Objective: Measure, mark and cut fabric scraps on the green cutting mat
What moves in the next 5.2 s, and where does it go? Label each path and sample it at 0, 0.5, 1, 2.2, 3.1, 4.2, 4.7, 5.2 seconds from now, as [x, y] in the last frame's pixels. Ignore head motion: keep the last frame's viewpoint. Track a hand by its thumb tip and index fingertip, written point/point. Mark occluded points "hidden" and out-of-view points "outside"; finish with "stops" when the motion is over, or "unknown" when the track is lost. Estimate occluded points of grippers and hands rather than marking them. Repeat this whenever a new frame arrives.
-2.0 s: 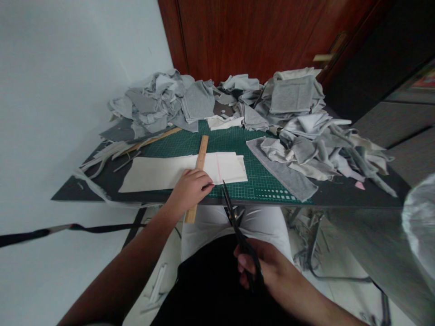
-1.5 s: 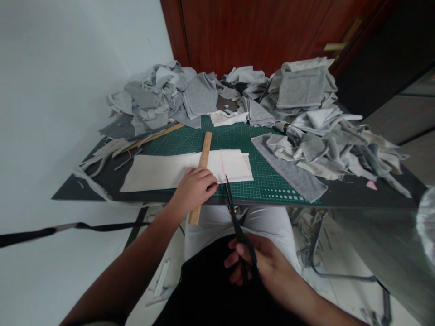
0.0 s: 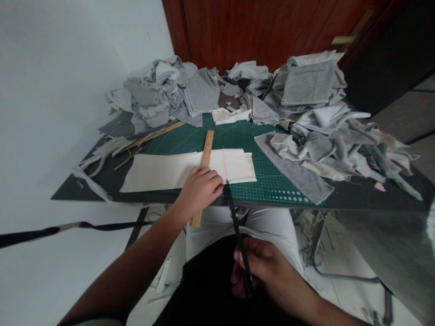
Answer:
black scissors: [239, 236] [238, 236] [237, 237] [237, 235] [239, 227] [237, 221] [236, 221] [234, 213]
right hand: [234, 252]/[236, 262] [232, 255]/[234, 263] [233, 254]/[233, 263] [232, 253]/[232, 261] [233, 234]/[234, 250] [230, 226]/[234, 241] [229, 228]/[233, 242] [226, 219]/[231, 232]

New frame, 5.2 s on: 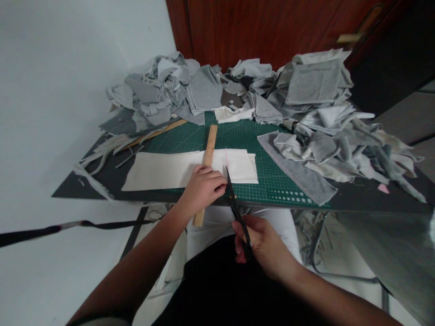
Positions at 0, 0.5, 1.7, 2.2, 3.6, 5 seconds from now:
black scissors: [237, 214] [237, 213] [233, 197] [232, 192] [231, 188] [229, 182]
right hand: [230, 220]/[234, 233] [228, 221]/[234, 233] [223, 202]/[233, 218] [222, 199]/[230, 214] [219, 192]/[227, 206] [217, 179]/[223, 197]

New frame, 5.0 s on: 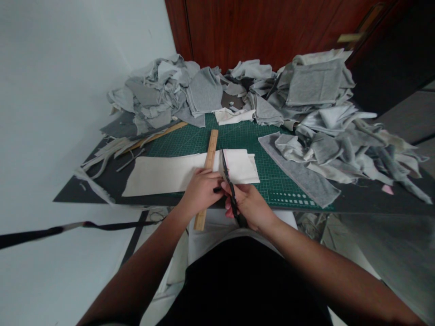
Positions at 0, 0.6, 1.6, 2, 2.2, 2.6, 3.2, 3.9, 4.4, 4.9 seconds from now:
black scissors: [231, 187] [230, 187] [228, 182] [231, 184] [238, 182] [319, 171] [365, 170] [374, 179] stops
wooden ruler: [207, 176] [207, 176] [207, 176] [207, 176] [207, 176] [207, 176] [207, 176] [163, 159] [138, 150] [136, 150]
long white fabric strip: [176, 174] [176, 174] [176, 174] [176, 174] [176, 174] [176, 174] [176, 174] [182, 174] [217, 186] [214, 177]
small white fabric piece: hidden hidden [241, 164] [241, 164] [241, 164] [242, 164] [282, 161] [280, 165] stops
left hand: [222, 187]/[221, 191] [221, 188]/[219, 193] [219, 187]/[220, 192] [220, 188]/[221, 193] [223, 188]/[223, 190] [226, 187]/[233, 174] [256, 181]/[264, 165] [177, 148]/[179, 133] [167, 147]/[173, 138] [185, 164]/[202, 165]
right hand: [219, 183]/[225, 200] [219, 182]/[225, 196] [216, 175]/[222, 193] [216, 174]/[224, 189] [227, 183]/[235, 195] [312, 187]/[315, 193] [359, 187]/[366, 190] [211, 214]/[206, 185] [237, 211]/[230, 185] [214, 191]/[211, 192]

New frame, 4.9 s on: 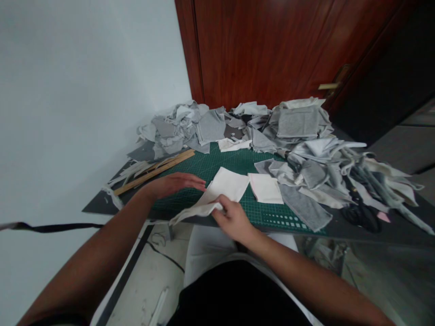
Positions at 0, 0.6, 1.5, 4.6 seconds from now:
long white fabric strip: [214, 197] [225, 131] [232, 184] [300, 112]
gray rectangular fabric piece: [164, 127] [164, 127] [164, 127] [165, 100]
left hand: [189, 184]/[204, 186] [214, 118]/[209, 111] [223, 186]/[215, 193] [150, 69]/[147, 59]
right hand: [211, 208]/[210, 209] [240, 112]/[232, 111] [240, 182]/[240, 189] [240, 146]/[239, 140]

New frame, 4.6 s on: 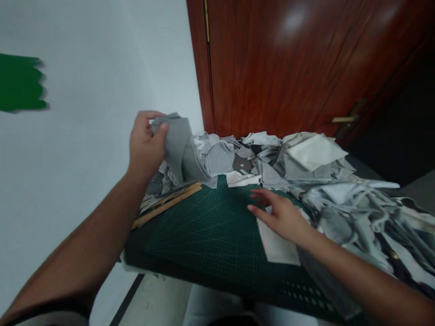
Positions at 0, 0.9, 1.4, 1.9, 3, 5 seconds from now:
gray rectangular fabric piece: [178, 149] [278, 264] [289, 284] [301, 302] [281, 249] [225, 259]
left hand: [167, 128]/[165, 120] [236, 208]/[235, 196] [259, 224]/[261, 202] [264, 226]/[249, 218] [190, 184]/[198, 176] [118, 168]/[114, 163]
right hand: [251, 201]/[250, 189] [291, 217]/[283, 213] [265, 227]/[261, 222] [266, 234]/[257, 229] [312, 198]/[315, 191] [352, 180]/[342, 183]

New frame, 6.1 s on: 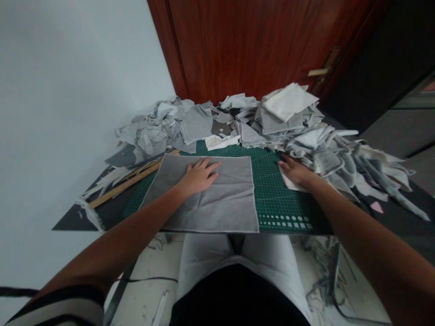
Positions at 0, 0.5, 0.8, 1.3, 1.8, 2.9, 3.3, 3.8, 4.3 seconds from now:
wooden ruler: [133, 179] [133, 179] [149, 167] [118, 176] [226, 184] [243, 181] [243, 181] [241, 178] [238, 182]
gray rectangular fabric piece: [203, 193] [213, 194] [210, 188] stops
left hand: [217, 175]/[220, 165] [199, 155]/[203, 149] [157, 165]/[155, 164] [135, 166]/[134, 168] [225, 164]/[225, 152] [240, 164]/[240, 157] [240, 165]/[243, 155] [238, 165]/[241, 154] [237, 168]/[240, 156]
right hand: [279, 162]/[281, 156] [265, 164]/[263, 159] [223, 182]/[225, 165] [220, 215]/[223, 187] [232, 205]/[234, 180] [236, 226]/[232, 197] [235, 225]/[232, 199] [235, 220]/[232, 195] [232, 225]/[229, 200]

